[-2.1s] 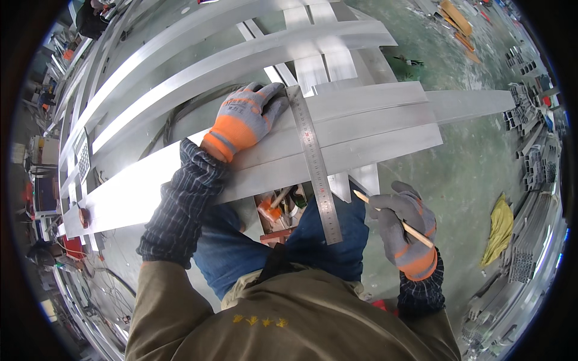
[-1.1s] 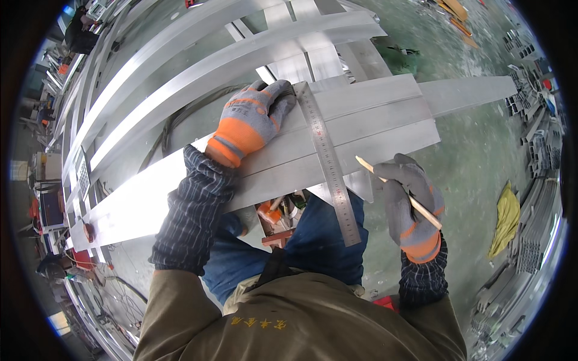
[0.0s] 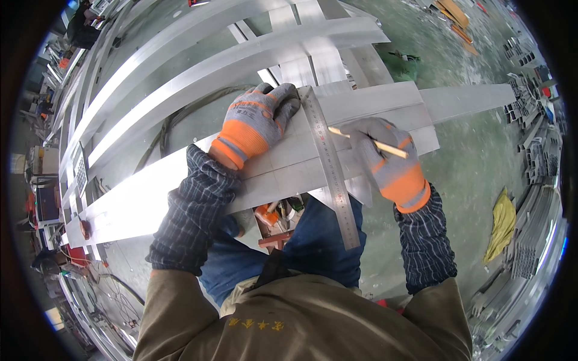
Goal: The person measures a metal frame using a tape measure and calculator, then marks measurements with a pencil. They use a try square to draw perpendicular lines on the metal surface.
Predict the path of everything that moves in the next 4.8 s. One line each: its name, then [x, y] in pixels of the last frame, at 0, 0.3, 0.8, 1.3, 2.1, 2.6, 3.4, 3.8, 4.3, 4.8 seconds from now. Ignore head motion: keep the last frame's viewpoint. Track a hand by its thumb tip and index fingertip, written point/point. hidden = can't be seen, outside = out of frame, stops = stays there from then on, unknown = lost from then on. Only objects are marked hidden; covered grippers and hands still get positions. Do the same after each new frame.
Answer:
steel try square: [330, 162] [330, 161] [348, 155] [351, 155] [350, 155] [351, 154] [349, 154] [372, 150] stops
wooden pencil: [368, 142] [389, 211] [422, 215] [424, 198] [387, 126] [378, 111] [440, 205] [446, 202] [444, 171] [404, 115]
left hand: [290, 106]/[288, 90] [290, 105]/[288, 88] [309, 100]/[305, 82] [315, 99]/[310, 83] [312, 100]/[310, 87] [315, 99]/[311, 84] [314, 98]/[309, 82] [341, 92]/[331, 79] [336, 93]/[332, 77] [338, 94]/[333, 82]
right hand: [359, 143]/[354, 135] [380, 207]/[377, 206] [421, 207]/[411, 200] [423, 188]/[413, 180] [377, 131]/[378, 121] [368, 112]/[364, 101] [439, 197]/[431, 189] [445, 194]/[436, 185] [440, 162]/[435, 154] [395, 124]/[394, 111]

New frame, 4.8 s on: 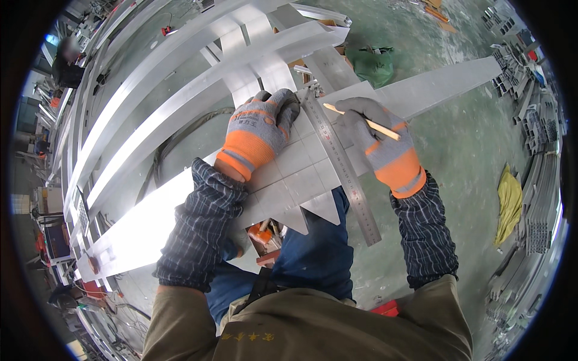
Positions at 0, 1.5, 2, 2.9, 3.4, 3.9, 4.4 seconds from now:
steel try square: [341, 161] [354, 154] stops
wooden pencil: [362, 121] [436, 203] [439, 182] [445, 142] [439, 142] [441, 140] [436, 137]
left hand: [291, 112]/[286, 100] [307, 100]/[299, 87] [313, 98]/[307, 84] stops
right hand: [353, 133]/[349, 118] [431, 194]/[423, 188] [437, 172]/[426, 163] [441, 132]/[434, 118] [434, 132]/[429, 118] [435, 131]/[430, 116] [427, 131]/[425, 116]

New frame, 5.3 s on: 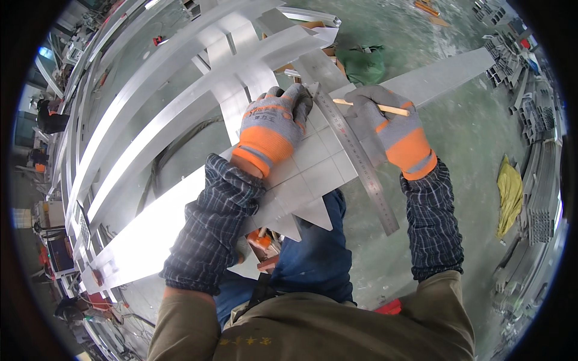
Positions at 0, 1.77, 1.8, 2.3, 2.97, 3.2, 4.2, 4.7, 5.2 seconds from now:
steel try square: [355, 153] [181, 236] [181, 236] [191, 235] [194, 236] [196, 236] [197, 239] [198, 239] [196, 247]
wooden pencil: [371, 106] [411, 125] [408, 126] [393, 102] [417, 124] [406, 154] [384, 113] [393, 130] [383, 225]
left hand: [304, 106]/[297, 93] [132, 234]/[130, 223] [132, 235]/[131, 223] [141, 232]/[134, 221] [143, 233]/[136, 220] [143, 232]/[136, 219] [144, 234]/[137, 221] [145, 233]/[137, 220] [142, 253]/[134, 243]
right hand: [360, 114]/[353, 104] [399, 118]/[391, 117] [397, 119]/[390, 118] [382, 98]/[377, 95] [399, 114]/[392, 108] [393, 146]/[385, 140] [370, 113]/[365, 111] [372, 121]/[363, 116] [369, 212]/[360, 203]

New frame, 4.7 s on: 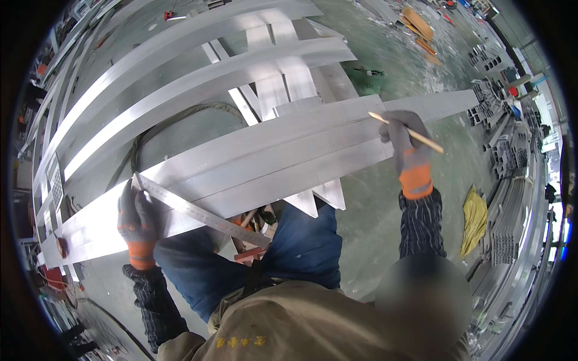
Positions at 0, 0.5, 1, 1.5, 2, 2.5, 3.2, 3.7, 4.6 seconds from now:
steel try square: [196, 213] [190, 223] [180, 268] [192, 291] [177, 290] [177, 292] [181, 291] stops
wooden pencil: [406, 132] [397, 200] [274, 244] [160, 255] [144, 242] [141, 272] [124, 270] [131, 269] [170, 257]
left hand: [137, 198]/[130, 182] [127, 222]/[119, 209] [148, 282]/[140, 276] [172, 295]/[158, 291] [158, 296]/[145, 291] stops
right hand: [393, 123]/[386, 118] [387, 189]/[381, 181] [259, 234]/[247, 225] [150, 251]/[145, 246] [136, 239]/[131, 233] [136, 271]/[128, 266] [116, 272]/[127, 280] [121, 261]/[127, 272] [164, 248]/[162, 257]

